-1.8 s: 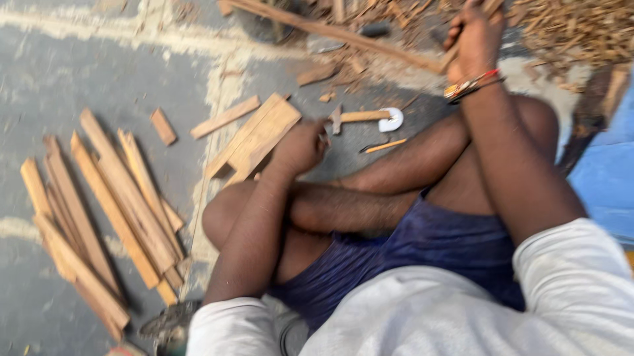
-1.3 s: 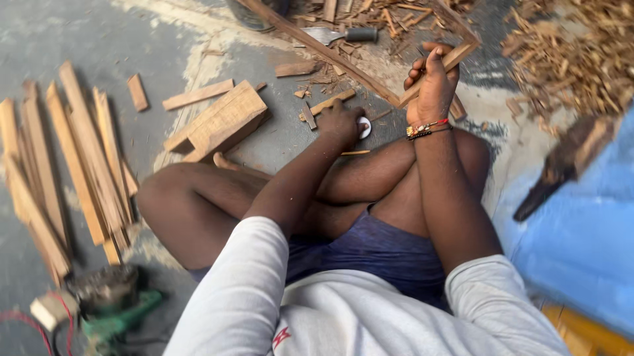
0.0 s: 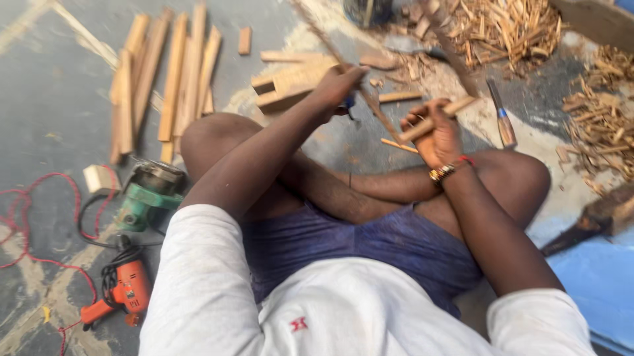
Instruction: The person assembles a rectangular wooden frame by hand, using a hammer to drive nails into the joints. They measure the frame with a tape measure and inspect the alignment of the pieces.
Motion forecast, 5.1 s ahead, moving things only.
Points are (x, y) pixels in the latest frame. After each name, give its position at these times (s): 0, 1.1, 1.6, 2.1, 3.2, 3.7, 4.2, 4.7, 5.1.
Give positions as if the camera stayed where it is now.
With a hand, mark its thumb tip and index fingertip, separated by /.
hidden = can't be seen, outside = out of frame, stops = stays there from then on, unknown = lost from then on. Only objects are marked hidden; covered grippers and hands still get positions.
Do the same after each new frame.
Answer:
rectangular wooden frame: (391, 54) outside outside (254, 18) (309, 112) (329, 105) stops
blue and white tape measure: (346, 102) (222, 39) (269, 47) hidden hidden hidden hidden hidden hidden
large notched wooden block: (294, 84) (299, 72) (310, 93) (326, 89) (352, 67) (350, 64) (354, 58) (357, 66) (357, 66)
left hand: (362, 70)/(357, 77) (195, 23)/(207, 13) (238, 21)/(254, 37) (264, 58)/(261, 66) (309, 110)/(311, 101) (306, 87)/(301, 76) (264, 118)/(257, 117) (276, 83)/(274, 85) (280, 108)/(281, 103)
right hand: (435, 102)/(427, 110) (279, 91)/(270, 70) (304, 109)/(308, 77) (320, 119)/(343, 79) (358, 99)/(369, 52) (360, 96)/(365, 58) (374, 76)/(378, 54) (410, 100)/(420, 85) (403, 101)/(404, 98)

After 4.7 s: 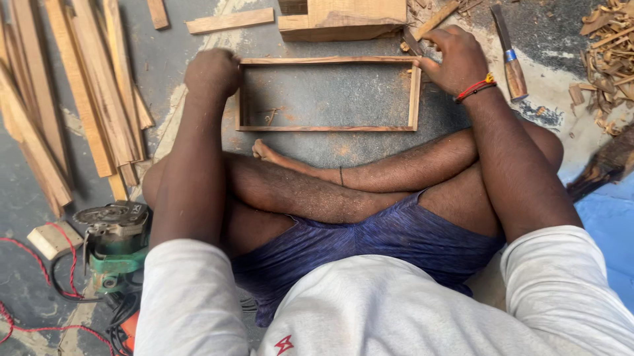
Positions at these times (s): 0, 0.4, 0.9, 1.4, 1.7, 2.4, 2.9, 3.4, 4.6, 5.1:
rectangular wooden frame: (328, 95) (328, 95) (328, 95) (320, 102) (325, 102) (317, 97) (317, 98) (308, 97) (313, 106) (323, 90)
left hand: (236, 67)/(233, 68) (254, 109)/(252, 99) (207, 123)/(228, 110) (226, 133)/(224, 128) (237, 134)/(229, 130) (238, 142)/(227, 130) (237, 140)/(222, 91) (229, 140)/(219, 68) (225, 145)/(216, 78) (248, 102)/(246, 83)
right hand: (413, 67)/(423, 44) (400, 63)/(402, 59) (432, 79)/(431, 80) (407, 122)/(406, 65) (408, 126)/(407, 67) (403, 136)/(403, 68) (403, 140)/(406, 67) (395, 137)/(397, 71) (392, 147)/(393, 74) (370, 106)/(374, 86)

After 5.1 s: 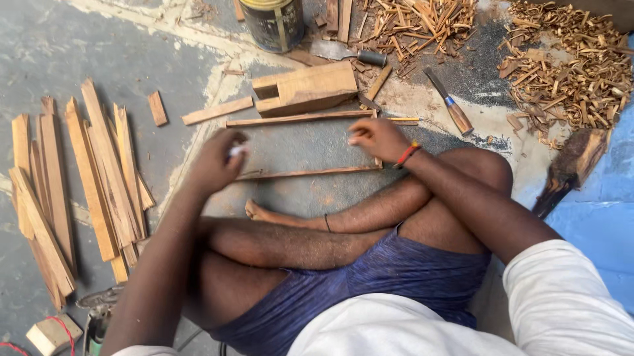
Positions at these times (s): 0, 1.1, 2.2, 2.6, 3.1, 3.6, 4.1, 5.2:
blue and white tape measure: (237, 151) (191, 193) (216, 184) (210, 197) (208, 196) (206, 203) (199, 206) (201, 199)
left hand: (247, 155)/(244, 140) (206, 179)/(208, 178) (223, 177)/(225, 174) (223, 185)/(226, 188) (223, 188)/(226, 191) (222, 195)/(225, 198) (216, 196)/(219, 201) (217, 188)/(220, 189)
right hand: (350, 148)/(351, 132) (369, 105)/(366, 104) (387, 120)/(383, 115) (384, 115)/(381, 113) (382, 110)/(380, 109) (384, 102)/(382, 108) (356, 124)/(351, 128) (363, 118)/(358, 127)

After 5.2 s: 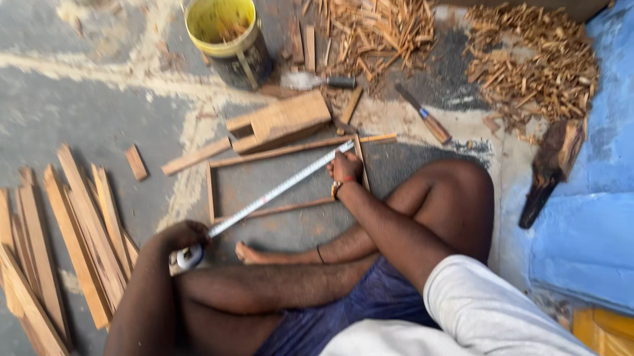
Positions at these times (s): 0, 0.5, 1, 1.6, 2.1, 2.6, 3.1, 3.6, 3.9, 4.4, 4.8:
blue and white tape measure: (187, 258) (194, 254) (195, 253) (206, 245) (206, 243) (207, 242) (211, 239) (213, 237) (214, 237) (219, 231) (210, 243)
left hand: (205, 242)/(208, 243) (209, 240)/(212, 243) (210, 238)/(212, 241) (215, 232)/(217, 233) (214, 228)/(215, 229) (214, 229)/(215, 227) (209, 227)/(214, 223) (210, 227)/(214, 220) (209, 228)/(214, 221) (211, 223)/(217, 216) (213, 227)/(217, 223)
right hand: (337, 150)/(334, 158) (340, 149)/(336, 156) (342, 152)/(339, 160) (350, 156)/(349, 162) (348, 157)/(347, 163) (348, 157)/(347, 162) (349, 155)/(348, 160) (349, 152)/(346, 156) (347, 151)/(344, 157) (355, 147)/(351, 152) (350, 146)/(350, 148)

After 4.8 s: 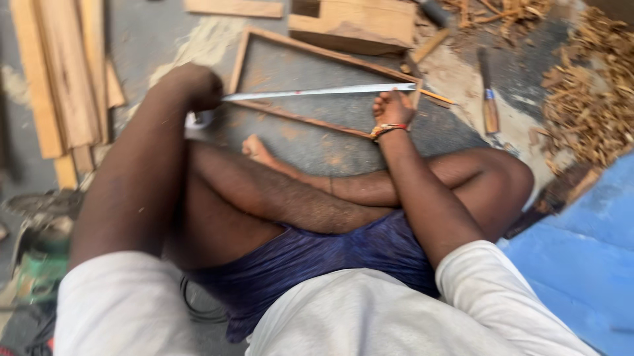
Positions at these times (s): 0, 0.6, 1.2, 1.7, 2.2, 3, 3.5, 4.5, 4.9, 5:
blue and white tape measure: (199, 119) (198, 121) (199, 122) (201, 120) (205, 114) (206, 116) (208, 115) (206, 115) (203, 104) (205, 101)
left hand: (213, 103)/(218, 100) (216, 108)/(218, 105) (216, 109)/(218, 106) (208, 105)/(214, 100) (207, 103)/(215, 96) (207, 104)/(215, 96) (208, 105)/(215, 96) (206, 100)/(214, 95) (214, 84)/(215, 86) (219, 80)/(219, 87)
right hand: (395, 87)/(392, 89) (392, 88)/(388, 92) (392, 87)/(387, 91) (392, 90)/(387, 99) (390, 95)/(384, 99) (392, 96)/(386, 98) (391, 96)/(386, 97) (392, 96)/(386, 98) (403, 88)/(390, 94) (431, 85)/(415, 87)

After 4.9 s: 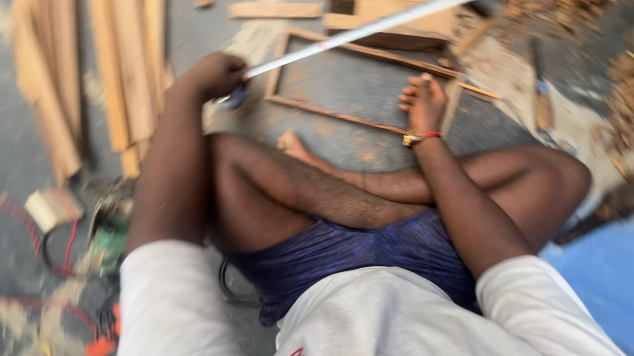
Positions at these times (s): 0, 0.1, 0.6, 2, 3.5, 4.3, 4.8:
rectangular wooden frame: (365, 85) (365, 85) (365, 85) (276, 74) (256, 63) stops
blue and white tape measure: (233, 98) (234, 95) (233, 109) (312, 110) (357, 149) (352, 147) (354, 144)
left hand: (243, 79)/(244, 80) (247, 74)/(247, 81) (263, 97)/(255, 100) (296, 92)/(296, 91) (241, 72)/(244, 73) (220, 60)/(222, 59) (228, 60)/(224, 55)
right hand: (435, 74)/(420, 82) (466, 70)/(448, 73) (466, 93)/(463, 89) (350, 103)/(368, 87) (344, 151)/(352, 147) (342, 148)/(350, 147) (344, 145)/(350, 144)

